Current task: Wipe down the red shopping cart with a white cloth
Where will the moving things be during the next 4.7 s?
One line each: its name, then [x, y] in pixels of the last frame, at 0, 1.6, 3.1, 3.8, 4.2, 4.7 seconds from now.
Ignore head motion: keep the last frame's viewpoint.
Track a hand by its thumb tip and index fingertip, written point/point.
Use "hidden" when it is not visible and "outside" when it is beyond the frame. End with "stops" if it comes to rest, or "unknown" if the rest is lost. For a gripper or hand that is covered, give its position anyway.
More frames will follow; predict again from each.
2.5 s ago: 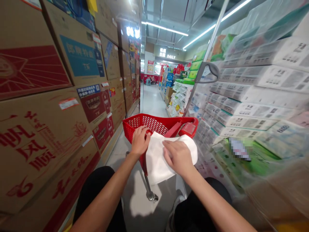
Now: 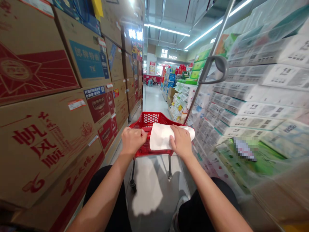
red shopping cart: [154, 132] [160, 137] [159, 141] [163, 139] [157, 140] [160, 138]
white cloth: [167, 136] hidden [175, 146] [153, 142] [185, 145] [164, 139]
left hand: [142, 131]/[141, 136] [150, 134]/[144, 128] [140, 130]/[132, 133] [145, 131]/[137, 133] [138, 129]/[131, 131] [147, 128]/[139, 130]

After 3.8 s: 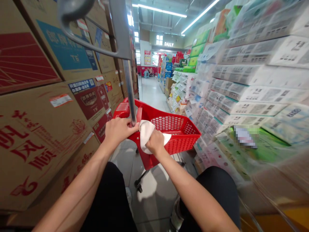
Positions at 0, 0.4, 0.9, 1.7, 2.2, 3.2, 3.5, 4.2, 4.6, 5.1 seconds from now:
red shopping cart: [159, 133] [153, 134] [156, 131] [158, 133] [156, 132] [155, 131] [155, 131] [156, 132] [149, 135] [143, 133]
white cloth: [150, 136] [184, 136] [161, 132] [179, 134] [172, 135] [160, 136] [183, 139] [152, 138] [177, 147] [151, 156]
left hand: [138, 125]/[130, 128] [131, 123]/[125, 126] [141, 122]/[134, 125] [144, 123]/[136, 125] [138, 122]/[131, 124] [135, 122]/[128, 126] [130, 121]/[124, 124] [132, 123]/[125, 126] [114, 119]/[109, 121] [142, 139]/[132, 127]
right hand: [147, 135]/[149, 135] [183, 136]/[184, 137] [159, 132]/[161, 132] [174, 132]/[176, 131] [170, 136]/[171, 134] [159, 135]/[160, 135] [183, 139]/[182, 138] [153, 137]/[156, 137] [177, 147]/[179, 146] [151, 160]/[153, 155]

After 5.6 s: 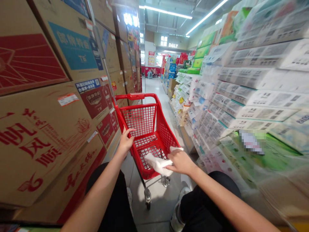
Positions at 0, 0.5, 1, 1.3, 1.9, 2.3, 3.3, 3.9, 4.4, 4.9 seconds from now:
red shopping cart: [151, 135] [155, 136] [158, 137] [157, 139] [157, 141] [159, 143] [158, 132] [165, 130] [167, 131] [170, 131]
white cloth: [161, 164] [149, 166] [154, 169] [150, 169] [165, 168] [173, 151] [167, 146] [175, 140] [184, 131] [166, 141]
right hand: [161, 169]/[170, 163] [145, 173]/[152, 169] [153, 176]/[157, 172] [147, 175]/[153, 172] [170, 164]/[174, 158] [177, 142]/[174, 141] [161, 145]/[163, 148] [172, 137]/[174, 141] [178, 129]/[178, 131] [159, 139]/[162, 141]

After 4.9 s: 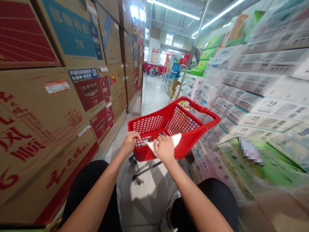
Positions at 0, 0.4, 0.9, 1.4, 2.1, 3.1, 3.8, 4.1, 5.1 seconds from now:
red shopping cart: [169, 132] [169, 133] [171, 132] [169, 132] [169, 135] [172, 135] [178, 137] stops
white cloth: [163, 143] [178, 140] [156, 146] [194, 134] [175, 144] [193, 136] [160, 148] [202, 142] [205, 139]
left hand: [135, 139]/[139, 141] [131, 141]/[132, 142] [138, 139]/[140, 142] [135, 139]/[136, 141] [129, 140]/[130, 140] [137, 139]/[137, 137] [139, 139]/[141, 140] [137, 138]/[139, 138] [140, 138]/[142, 137]
right hand: [156, 140]/[159, 142] [174, 138]/[177, 139] [142, 146]/[148, 145] [185, 131]/[187, 134] [168, 142]/[171, 144] [184, 135]/[186, 136] [155, 147]/[158, 148] [194, 141]/[196, 142] [194, 138]/[196, 140]

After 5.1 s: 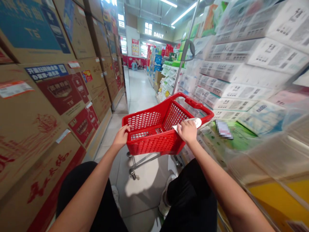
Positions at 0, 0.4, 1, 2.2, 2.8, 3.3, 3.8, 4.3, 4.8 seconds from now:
red shopping cart: [163, 127] [164, 127] [154, 129] [134, 129] [133, 127] [133, 128] [138, 127] [142, 126] [141, 123]
white cloth: [187, 125] [152, 136] [180, 126] [181, 101] [159, 118] [151, 128] [164, 124] [159, 128] [155, 128]
left hand: [127, 133]/[129, 132] [140, 134]/[138, 127] [127, 131]/[124, 133] [132, 131]/[130, 135] [114, 123]/[116, 127] [141, 139]/[129, 139] [145, 138]/[133, 135] [142, 134]/[133, 133] [143, 130]/[133, 127]
right hand: [178, 126]/[179, 128] [142, 134]/[144, 137] [179, 125]/[179, 125] [172, 109]/[173, 114] [169, 113]/[164, 114] [153, 122]/[150, 117] [156, 118]/[159, 121] [161, 129]/[156, 118] [147, 111]/[153, 115]

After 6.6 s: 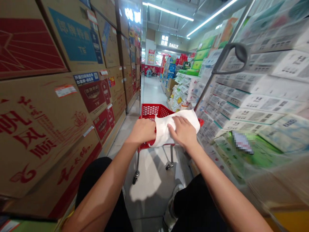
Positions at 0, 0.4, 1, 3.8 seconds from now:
red shopping cart: [157, 127] [154, 126] [154, 126] [167, 132]
white cloth: [171, 128] [174, 129] [184, 133] hidden
left hand: [157, 131]/[152, 129] [157, 134]/[150, 129] [159, 134]/[150, 129] [146, 131]/[140, 137]
right hand: [168, 125]/[172, 119] [176, 118]/[178, 122] [185, 119]/[189, 127] unknown

